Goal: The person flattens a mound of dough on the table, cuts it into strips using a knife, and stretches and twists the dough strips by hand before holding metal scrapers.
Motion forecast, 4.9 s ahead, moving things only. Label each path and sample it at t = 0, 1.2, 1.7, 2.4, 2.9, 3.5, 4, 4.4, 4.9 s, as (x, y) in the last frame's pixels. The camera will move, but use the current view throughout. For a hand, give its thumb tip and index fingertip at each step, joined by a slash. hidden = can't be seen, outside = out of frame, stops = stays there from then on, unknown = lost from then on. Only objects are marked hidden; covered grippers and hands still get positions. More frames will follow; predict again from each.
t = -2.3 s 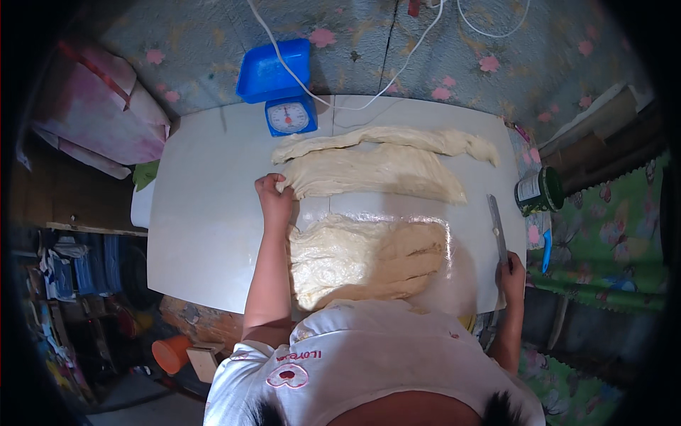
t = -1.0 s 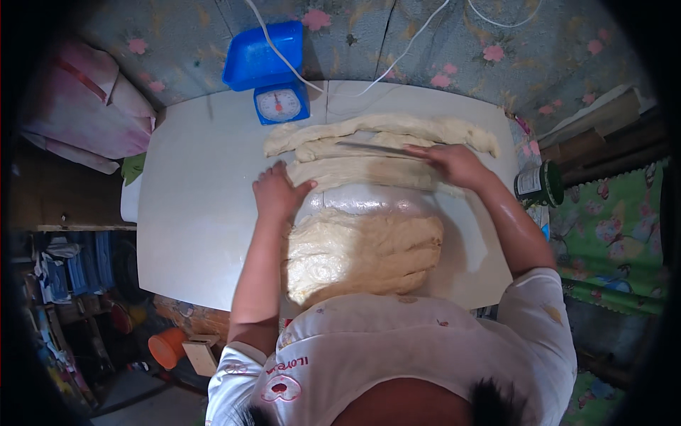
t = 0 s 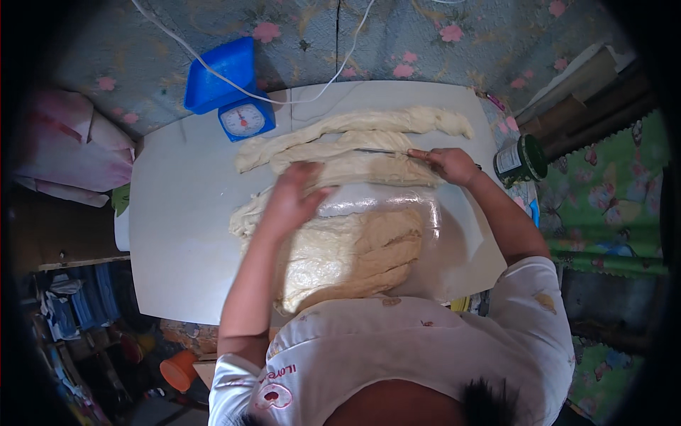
black-handled knife: (399, 153) (433, 151) (314, 171) (403, 139) (419, 159) (427, 161) (445, 182) (522, 195) (438, 200)
flat dough slab: (356, 160) (357, 167) (341, 156) stops
thick dough strip: hidden hidden (331, 190) (308, 205) (401, 176) (416, 182) (391, 198) (424, 196) (395, 170)
left hand: (322, 193)/(308, 162) (313, 195)/(292, 178) (275, 223)/(264, 207) (360, 195)/(338, 172) (314, 215)/(305, 204) (364, 206)/(354, 183) (290, 223)/(293, 205) (316, 187)/(318, 166) (286, 121)/(289, 86)
right hand: (435, 167)/(413, 153) (461, 166)/(440, 150) (338, 166)/(322, 165) (423, 152)/(405, 137) (448, 166)/(422, 160) (444, 177)/(428, 159) (461, 192)/(444, 183) (502, 223)/(505, 200) (445, 213)/(435, 195)

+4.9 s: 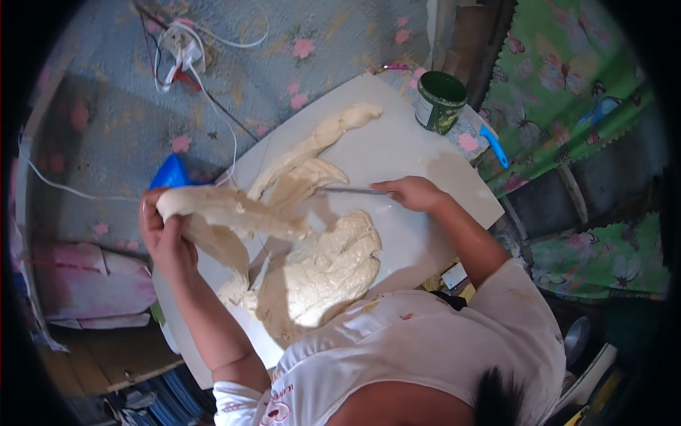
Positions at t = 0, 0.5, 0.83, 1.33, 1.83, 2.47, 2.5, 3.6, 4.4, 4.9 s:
black-handled knife: (364, 191) (486, 186) (466, 153) stops
thick dough strip: (223, 211) (330, 155) (351, 178) (295, 231) stops
long thin dough strip: hidden hidden hidden hidden hidden hidden hidden (341, 274) (394, 179) (310, 281)
left hand: (183, 213)/(172, 195) (317, 159)/(308, 142) (333, 226)/(335, 198) (265, 299)/(255, 287) (260, 221)/(282, 215) (275, 280)/(273, 245) (276, 281)/(270, 251) (341, 321)/(305, 283) (293, 289)/(296, 239) (220, 306)/(235, 293)
right hand: (394, 195)/(376, 185) (482, 156)/(491, 139) (464, 100)/(465, 86) (427, 91)/(429, 91) (315, 161)/(319, 168) (272, 247)/(262, 251) (276, 262)/(269, 262) (369, 290)/(344, 266) (540, 170)/(529, 145) (355, 256)/(353, 226)

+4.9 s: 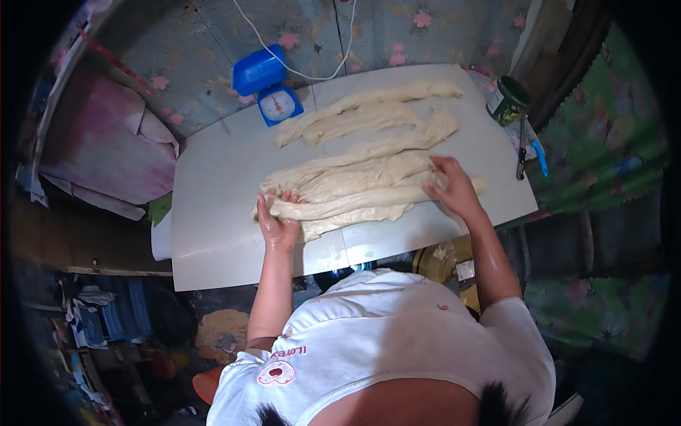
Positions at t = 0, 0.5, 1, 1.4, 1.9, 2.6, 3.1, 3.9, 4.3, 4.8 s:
long thin dough strip: (362, 199) (320, 202) (313, 212) (341, 204) (300, 190) (270, 161) stops
twisted dough strip: hidden hidden hidden hidden hidden (389, 208) (389, 190) (288, 182) (370, 135) (343, 176)
left hand: (255, 194)/(274, 190) (183, 188)/(194, 164) (204, 179)/(197, 160) (337, 218)/(328, 182) (181, 185)/(176, 180) (323, 222)/(317, 202) (385, 204)/(384, 181) (154, 204)/(169, 180) (353, 179)/(349, 146) (324, 188)/(314, 166)
right hand: (419, 186)/(425, 160) (403, 211)/(395, 192) (331, 233)/(321, 196) (344, 218)/(337, 196) (433, 191)/(432, 174) (415, 205)/(418, 180) (401, 207)/(399, 175) (414, 162)/(401, 144) (327, 206)/(319, 174) (353, 204)/(351, 163)

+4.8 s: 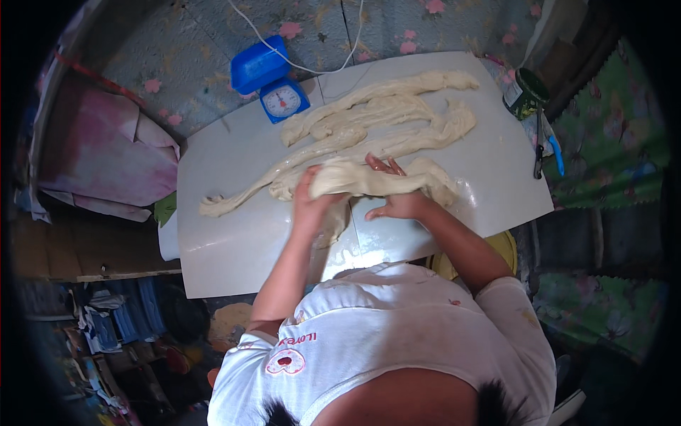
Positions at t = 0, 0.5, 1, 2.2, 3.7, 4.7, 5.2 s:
twisted dough strip: (356, 179) (280, 225) (372, 186) (277, 195) (313, 194) (317, 196) (337, 187)
left hand: (337, 194)/(325, 169) (221, 246)/(192, 199) (331, 254)/(312, 226) (176, 208)/(182, 164) (266, 207)/(222, 180) (311, 207)/(307, 191) (341, 206)/(309, 156)
right hand: (368, 207)/(365, 163) (321, 205)/(300, 160) (420, 138)/(423, 137) (312, 226)/(309, 159) (329, 195)/(320, 178) (339, 215)/(331, 189) (327, 190)/(318, 167)

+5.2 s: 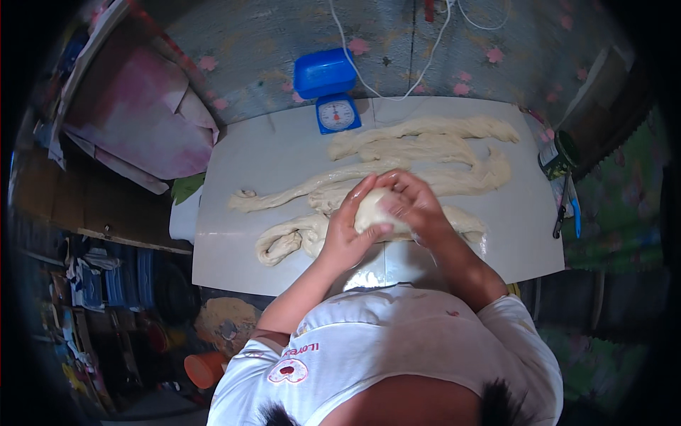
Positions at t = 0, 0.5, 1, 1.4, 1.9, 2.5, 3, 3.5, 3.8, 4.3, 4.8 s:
green plastic tub: (559, 154) (559, 154) (559, 154) (559, 154) (559, 154) (559, 154) (559, 154) (549, 163) (551, 164) (554, 161) (536, 135)
twisted dough strip: (375, 211) (378, 227) (368, 215) (308, 244) (248, 127) (285, 156) stops
large dough mound: (452, 222) (452, 222) (452, 222) (452, 222) (452, 222) (403, 222) (410, 217) stops
left hand: (387, 232)/(364, 178) (353, 170)/(380, 150) (323, 197)/(340, 181) (289, 254)/(272, 245) (224, 184)/(213, 168) (359, 252)/(345, 224) (394, 255)/(385, 215) (400, 256)/(396, 226) (400, 253)/(396, 227) (419, 229)/(415, 208) (387, 257)/(382, 240)
right hand: (378, 214)/(372, 190) (364, 213)/(371, 162) (350, 185)/(352, 165) (331, 252)/(324, 228) (265, 103)/(261, 82) (464, 239)/(472, 216) (557, 163)/(561, 151) (548, 149)/(550, 150) (551, 150)/(553, 151) (553, 144)/(553, 150) (535, 145)/(538, 133)

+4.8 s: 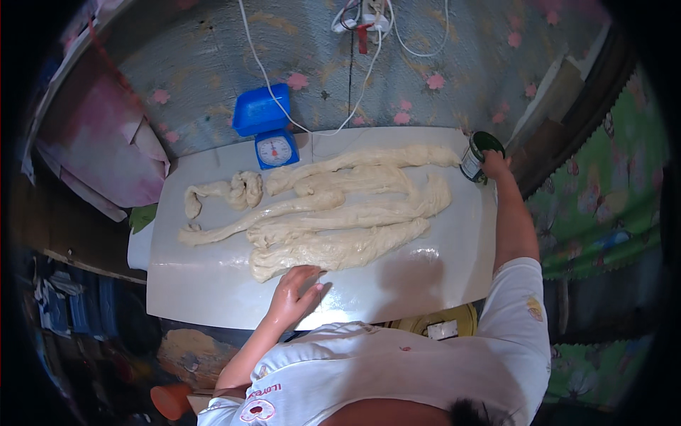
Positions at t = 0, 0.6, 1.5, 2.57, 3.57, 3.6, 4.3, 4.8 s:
green plastic tub: (481, 157) (465, 133) stops
large dough mound: (340, 248) (340, 248) (333, 248) (276, 277) (311, 277) (313, 276) (356, 266) (355, 273)
left hand: (321, 288)/(316, 272) (306, 231)/(321, 232) (277, 282)/(265, 253) (96, 276)/(95, 226) (303, 287)/(295, 262) (289, 287)/(283, 266) (346, 290)/(336, 252) (347, 295)/(342, 261)
right hand: (480, 167)/(482, 155) (417, 144)/(415, 146) (388, 243)/(398, 220) (313, 267)/(306, 253) (345, 290)/(334, 268) (356, 290)/(345, 266) (392, 280)/(396, 258) (451, 261)/(456, 245)

